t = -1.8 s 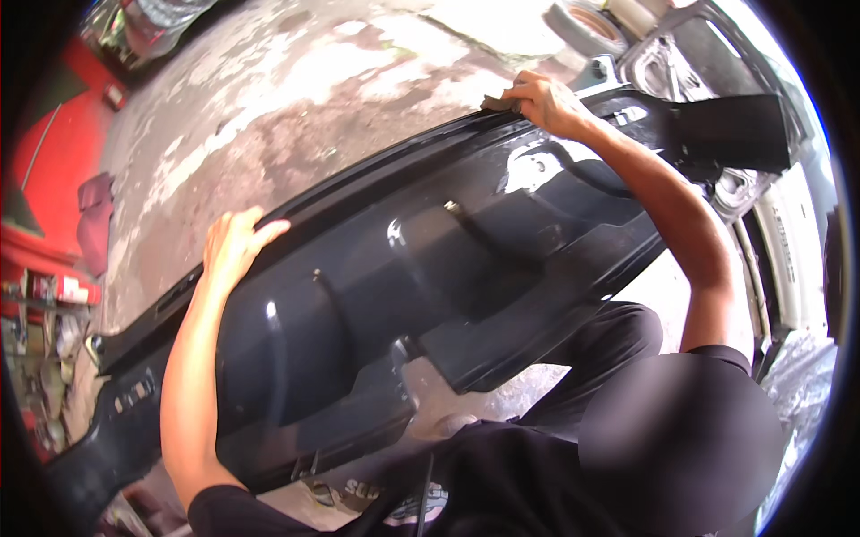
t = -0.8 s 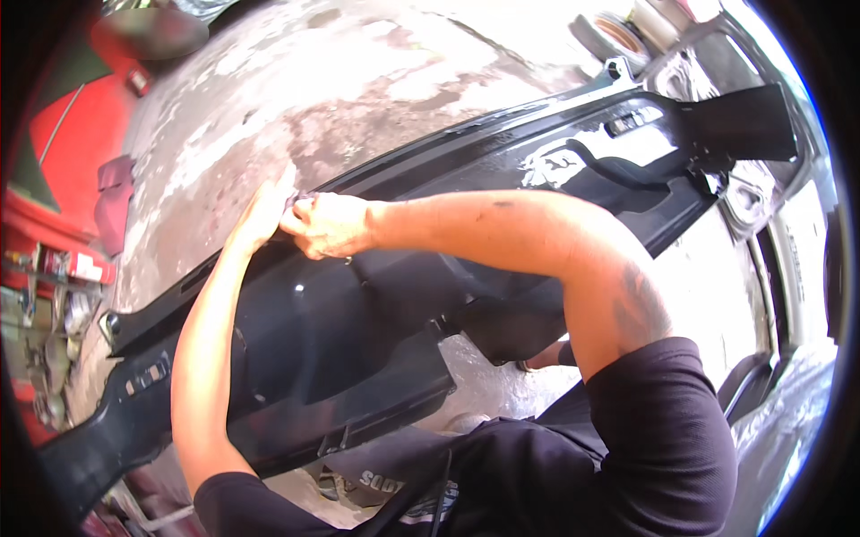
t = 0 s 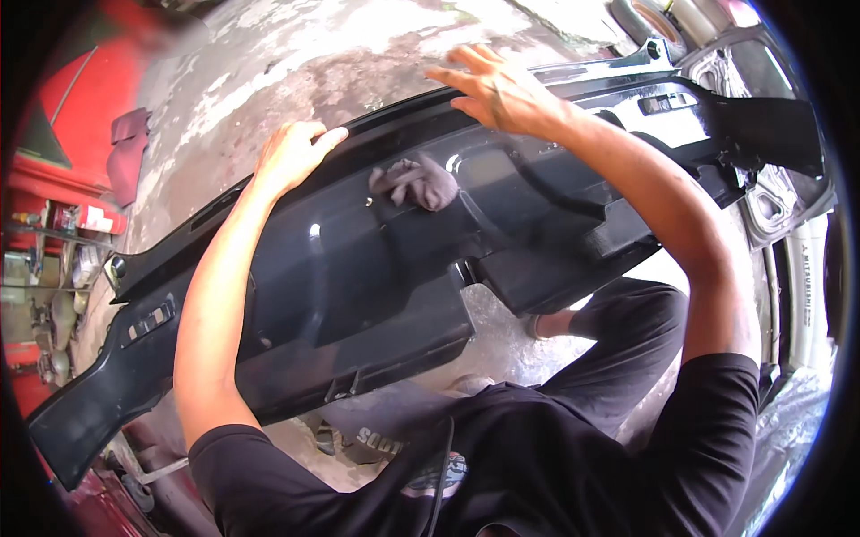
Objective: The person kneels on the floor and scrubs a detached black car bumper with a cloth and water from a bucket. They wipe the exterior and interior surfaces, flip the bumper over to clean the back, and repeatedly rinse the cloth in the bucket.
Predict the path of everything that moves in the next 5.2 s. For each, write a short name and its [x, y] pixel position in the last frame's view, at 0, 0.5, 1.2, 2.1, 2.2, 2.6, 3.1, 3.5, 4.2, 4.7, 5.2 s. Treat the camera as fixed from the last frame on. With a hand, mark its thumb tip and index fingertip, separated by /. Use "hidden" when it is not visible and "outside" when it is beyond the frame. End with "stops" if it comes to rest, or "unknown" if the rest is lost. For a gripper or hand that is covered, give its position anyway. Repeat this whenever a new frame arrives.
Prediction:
black car bumper: [437, 208] [408, 236] [389, 234] [395, 237] [396, 240] [402, 231] stops
purple-grey cloth: [415, 183] [405, 179] [119, 276] [149, 340] [150, 332] [160, 339] [195, 301] [240, 289] [178, 353] [120, 336] [136, 309]
left hand: [345, 133]/[325, 145] [414, 217]/[432, 192] [140, 268]/[127, 255] [149, 331]/[130, 327] [162, 325]/[146, 320] [147, 340]/[140, 332] [191, 297]/[184, 288] [253, 279]/[251, 280] [178, 358]/[187, 342] [121, 333]/[111, 332] [134, 314]/[135, 305]
right hand: [470, 108]/[447, 76] [494, 110]/[474, 82] [492, 111]/[466, 80] [497, 105]/[473, 76] [501, 105]/[476, 77] [510, 106]/[484, 76] [509, 104]/[481, 74] [507, 106]/[476, 76] [510, 95]/[479, 67] [509, 106]/[481, 76] [500, 104]/[477, 74]

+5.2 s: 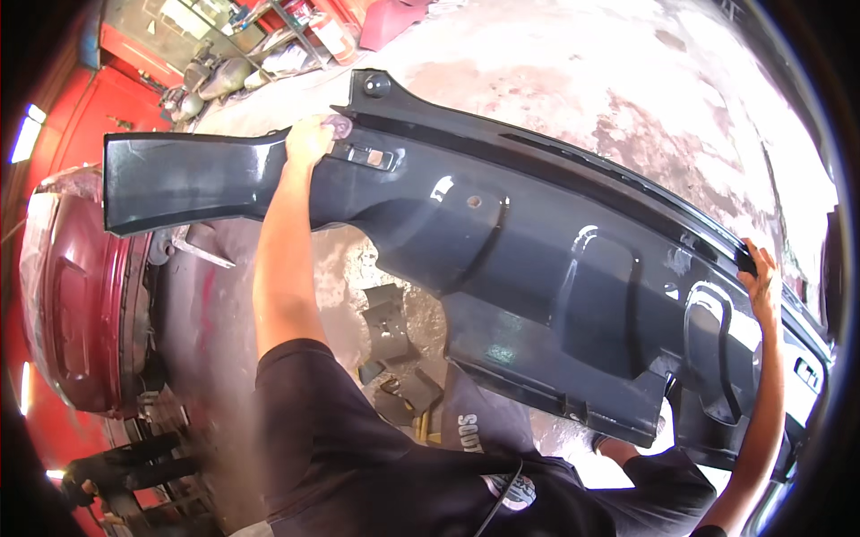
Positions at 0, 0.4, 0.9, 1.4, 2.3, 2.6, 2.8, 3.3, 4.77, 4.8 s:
black car bumper: [611, 295] [612, 296] [612, 296] [612, 292] [611, 289] [614, 289] [612, 289] [613, 286] [605, 274] [607, 280]
purple-grey cloth: [337, 128] [326, 131] [359, 182] [371, 185] [369, 176] [380, 170] [367, 175] [382, 164] [171, 169] [173, 168]
left hand: [331, 129]/[338, 124] [320, 142]/[315, 130] [344, 166]/[338, 155] [350, 164]/[348, 154] [344, 171]/[347, 147] [360, 167]/[368, 151] [337, 167]/[338, 147] [357, 164]/[358, 139] [177, 169]/[175, 161] [175, 170]/[173, 163]

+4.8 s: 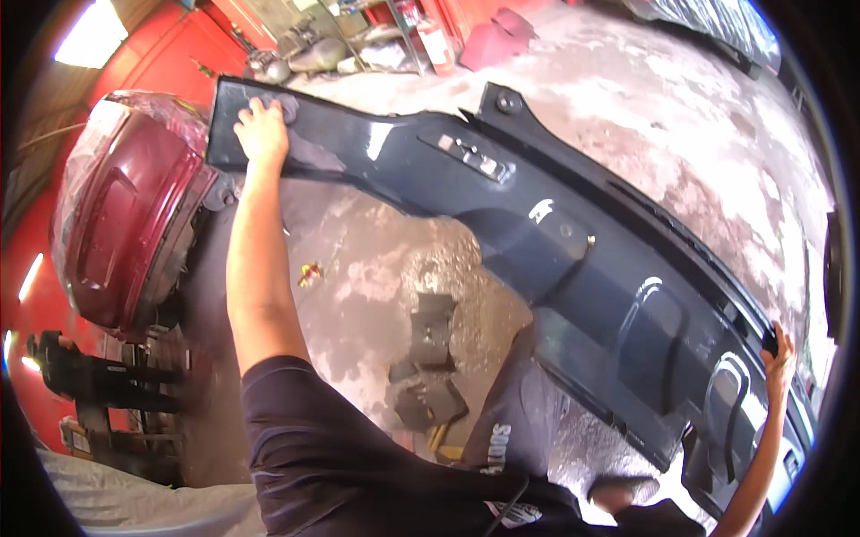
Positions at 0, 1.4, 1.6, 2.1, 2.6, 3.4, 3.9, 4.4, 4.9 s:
black car bumper: [645, 338] [666, 335] [665, 346] [665, 341] [683, 354] [715, 331] [730, 356] [718, 344] [715, 346]
purple-grey cloth: [281, 114] [666, 291] [582, 201] [626, 269] [679, 341] [679, 341] [704, 294] [728, 425] [681, 430]
left hand: [280, 117]/[278, 110] [646, 274]/[653, 267] [555, 194]/[562, 180] [595, 271]/[611, 259] [601, 424]/[642, 385] [609, 368]/[637, 362] [670, 289]/[682, 277] [645, 395]/[687, 362] [630, 360]/[658, 367]
right hand: [766, 357]/[778, 325] [758, 356]/[772, 322] [759, 355]/[770, 322] [759, 351]/[772, 319] [761, 349]/[775, 318] [781, 322]/[794, 297] [761, 342]/[786, 313] [692, 405]/[709, 383] [651, 429]/[661, 409]

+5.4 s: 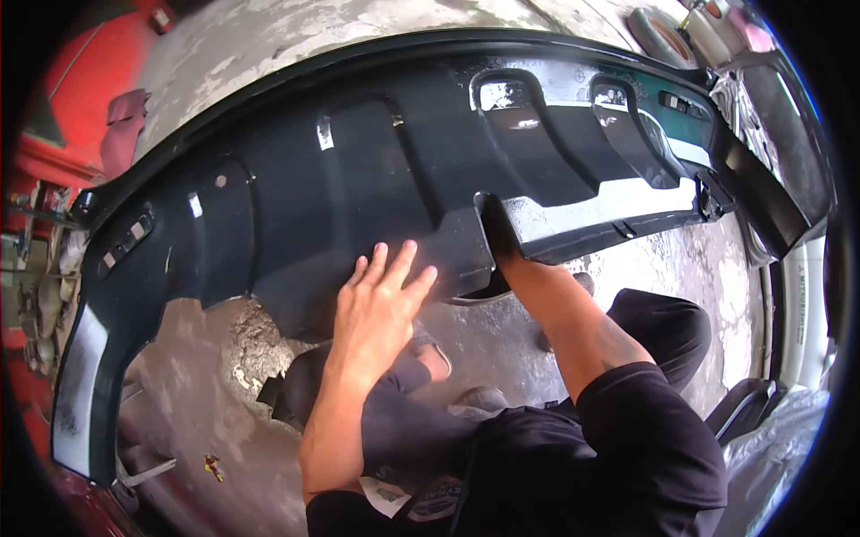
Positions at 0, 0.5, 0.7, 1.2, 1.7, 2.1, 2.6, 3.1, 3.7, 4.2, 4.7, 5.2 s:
black car bumper: [437, 154] [434, 154] [444, 153] [461, 158] [466, 145] [455, 156] [460, 159] [472, 159] [477, 161] [473, 157] [492, 149] [477, 151]
purple-grey cloth: hidden hidden hidden [531, 304] [565, 60] [573, 78] [527, 103] [656, 101] [667, 133] [670, 137] [677, 170] [659, 226]
left hand: [399, 298]/[426, 271] [402, 303]/[430, 274] [400, 299]/[431, 270] [418, 300]/[436, 272] [414, 304]/[438, 276] [406, 311]/[431, 289] [422, 318]/[446, 257] [413, 313]/[444, 272] [415, 307]/[438, 267] [415, 307]/[439, 264] [436, 311]/[450, 259] [401, 32]/[419, 51]
right hand: [465, 258]/[460, 250] [457, 276]/[454, 269] [455, 270]/[451, 263] [516, 290]/[510, 281] [575, 62]/[576, 59] [563, 63]/[555, 61] [503, 131]/[483, 115] [636, 119]/[632, 96] [657, 148]/[658, 137] [658, 145]/[658, 133] [627, 158]/[624, 148] [609, 232]/[618, 210]

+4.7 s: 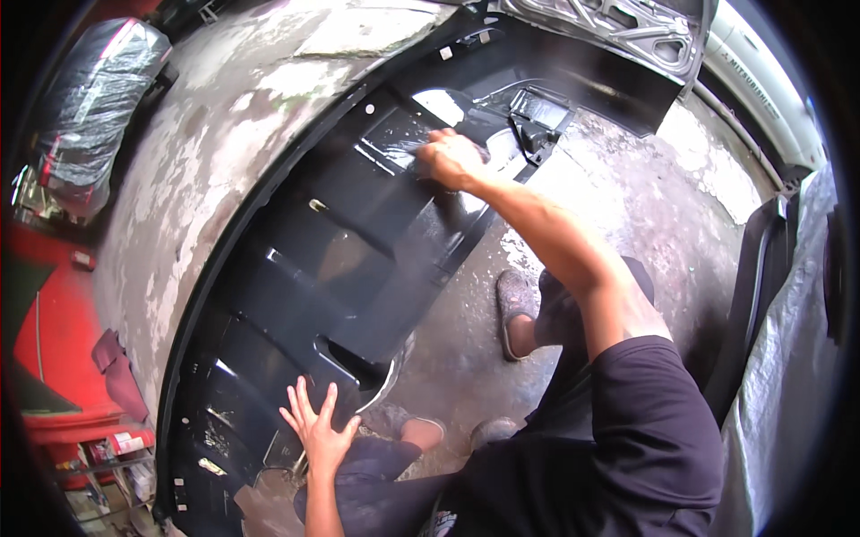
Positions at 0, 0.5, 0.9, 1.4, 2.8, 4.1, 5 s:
black car bumper: [302, 289] [301, 291] [274, 281] [238, 322] [244, 310] [239, 304] [240, 299]
purple-grey cloth: [457, 152] [458, 230] [449, 227] [361, 304] [461, 142] [476, 171] [405, 88]
left hand: [355, 423]/[334, 388] [183, 276]/[210, 261] [151, 308]/[166, 280] [138, 412]/[136, 388] [147, 415]/[147, 396] [149, 421]/[149, 411] [154, 436]/[147, 413]
right hand: [434, 164]/[426, 155] [463, 250]/[453, 228] [460, 237]/[450, 223] [384, 312]/[361, 307] [462, 156]/[470, 137] [485, 160]/[480, 149] [418, 107]/[403, 96]

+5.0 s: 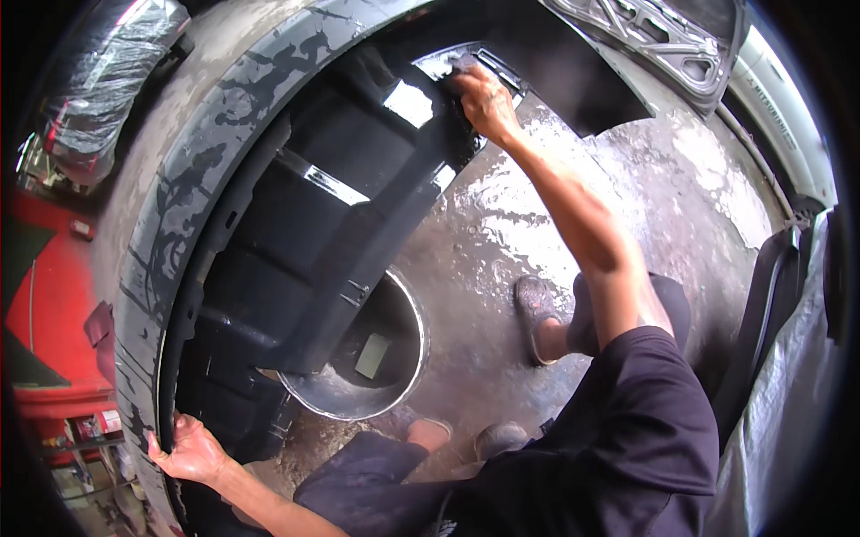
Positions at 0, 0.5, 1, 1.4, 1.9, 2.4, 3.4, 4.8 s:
black car bumper: [255, 282] [248, 281] [253, 279] [254, 277] [266, 271] [228, 299] [205, 337] [255, 249]
purple-grey cloth: [461, 71] [462, 57] [482, 58] [520, 29] [559, 128] [472, 129] [378, 360] [583, 68]
left hand: [150, 433]/[143, 406] [156, 445]/[148, 421] [153, 447]/[145, 424] [155, 446]/[147, 425] [152, 447]/[144, 425] [142, 417]/[141, 399] [142, 408]/[146, 386] [148, 444]/[140, 427]
right hand: [473, 94]/[457, 80] [465, 64]/[458, 57] [490, 72]/[482, 51] [518, 36]/[508, 16] [574, 123]/[569, 110] [483, 123]/[455, 110] [385, 351]/[375, 346] [593, 81]/[580, 59]

